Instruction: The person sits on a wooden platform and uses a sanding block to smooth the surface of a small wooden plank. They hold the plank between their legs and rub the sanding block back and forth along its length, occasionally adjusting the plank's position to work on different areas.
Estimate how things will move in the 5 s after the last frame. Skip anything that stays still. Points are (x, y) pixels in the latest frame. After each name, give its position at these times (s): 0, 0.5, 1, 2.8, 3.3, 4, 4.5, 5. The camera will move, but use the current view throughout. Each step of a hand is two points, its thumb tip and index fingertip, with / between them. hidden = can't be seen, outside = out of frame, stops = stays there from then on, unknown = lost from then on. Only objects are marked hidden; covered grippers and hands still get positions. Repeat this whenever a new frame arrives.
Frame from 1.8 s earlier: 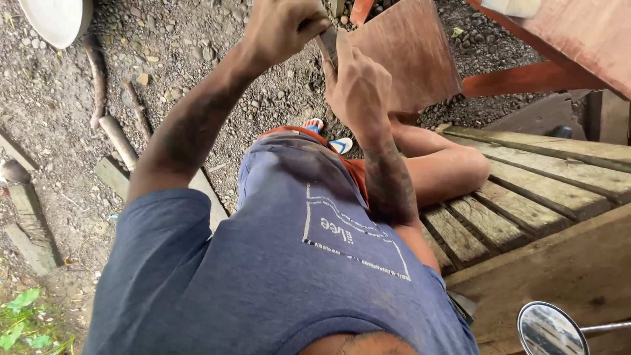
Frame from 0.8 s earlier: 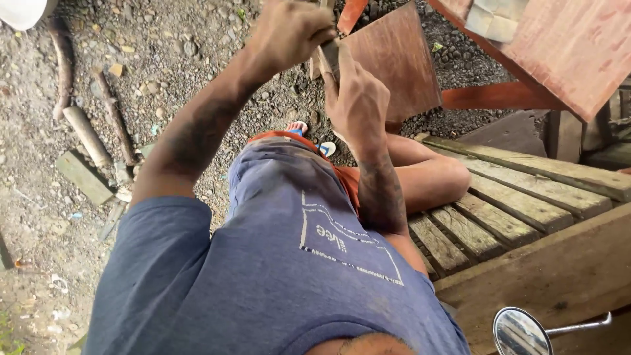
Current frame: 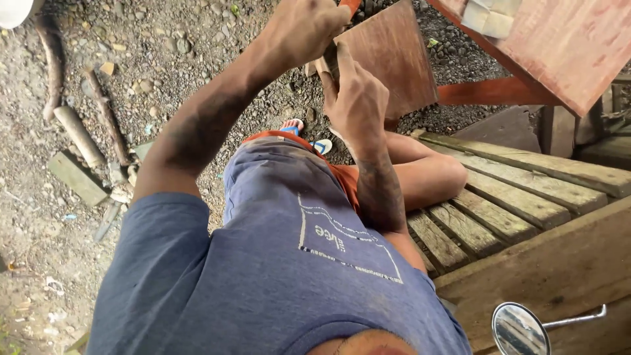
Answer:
brown sandpaper piece: hidden hidden hidden hidden outside (396, 13) outside outside

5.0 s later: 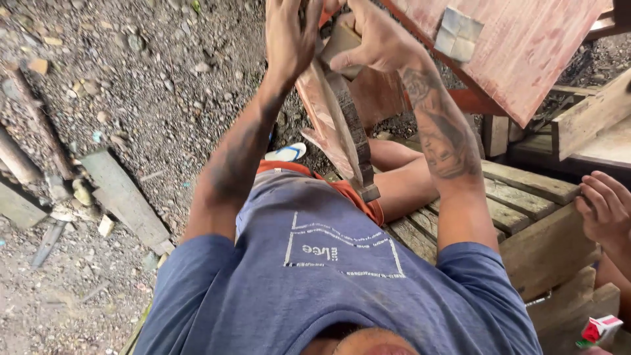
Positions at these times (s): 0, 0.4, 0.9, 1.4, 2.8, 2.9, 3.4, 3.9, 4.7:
small wooden chair with a curved plank backrest: (343, 107) (346, 110) (350, 113) (352, 121) (350, 121) (349, 121) (353, 127) (347, 125) (353, 124)
brown sandpaper piece: (341, 44) (336, 33) (326, 51) (316, 48) (324, 54) (320, 50) (326, 48) (323, 55) (323, 46)
right hand: (328, 65)/(326, 17) (329, 57)/(342, 48) (332, 62)/(335, 64) (331, 48)/(343, 62) (336, 55)/(345, 71) (333, 50)/(342, 67) (337, 56)/(333, 65) (335, 59)/(325, 60) (335, 55)/(327, 60)

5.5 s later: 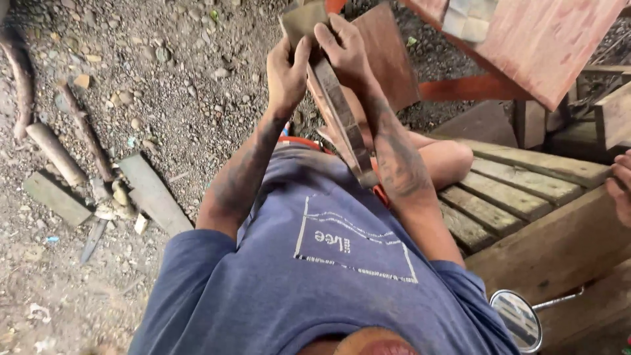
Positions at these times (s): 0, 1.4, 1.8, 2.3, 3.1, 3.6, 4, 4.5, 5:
right hand: (317, 27)/(323, 43) (317, 27)/(335, 47) (316, 24)/(328, 43) (316, 17)/(326, 38) (318, 21)/(325, 43) (320, 24)/(326, 41) (321, 23)/(337, 41) (320, 24)/(325, 42) (320, 22)/(336, 39)

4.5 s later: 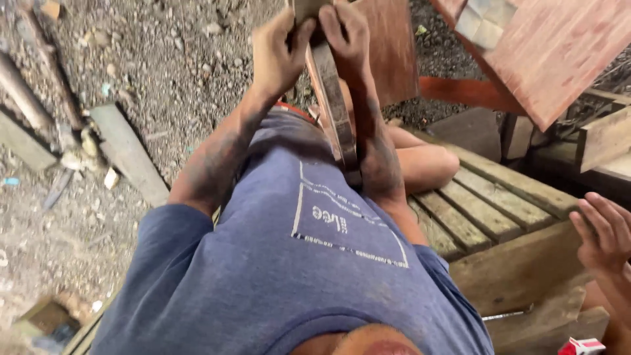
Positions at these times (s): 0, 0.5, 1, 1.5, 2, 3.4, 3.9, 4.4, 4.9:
brown sandpaper piece: (311, 8) (307, 10) (313, 7) (314, 9) outside (311, 7) outside outside outside
left hand: (311, 25)/(303, 37) (309, 23)/(300, 40) (311, 28)/(300, 45) (313, 28)/(303, 45) (314, 21)/(302, 40) (313, 25)/(310, 36) (310, 17)/(305, 29) (309, 18)/(300, 37) (308, 9)/(300, 26)
right hand: (325, 12)/(328, 32) (326, 10)/(340, 33) (324, 15)/(338, 40) (327, 14)/(340, 38) (327, 6)/(337, 31) (322, 12)/(331, 35) (321, 5)/(328, 31) (321, 7)/(331, 32) outside/(331, 21)

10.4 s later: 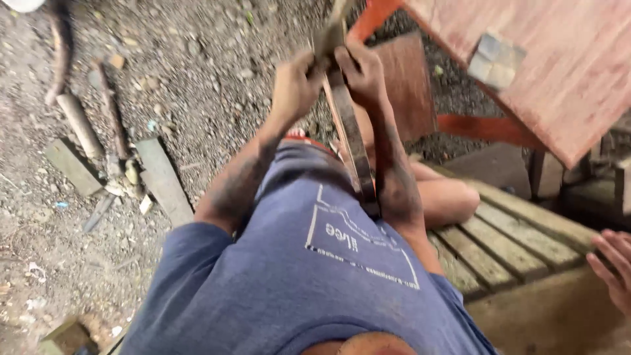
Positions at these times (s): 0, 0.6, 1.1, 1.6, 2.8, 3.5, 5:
small wooden chair with a curved plank backrest: (346, 123) (346, 115) (347, 119) (346, 121) (348, 133) (336, 105) (340, 121)
brown sandpaper piece: (328, 41) (325, 35) (325, 31) (328, 41) (343, 52) (310, 56) (327, 64)
left hand: (325, 56)/(323, 61) (323, 59)/(322, 65) (322, 60)/(322, 70) (323, 62)/(326, 63) (368, 73)/(355, 37) (334, 65)/(305, 3) (334, 82)/(341, 40)
right hand: (338, 45)/(349, 63) (333, 49)/(349, 64) (335, 51)/(349, 68) (336, 54)/(357, 69) (348, 74)/(354, 85) (330, 126)/(347, 97) (335, 127)/(347, 102)

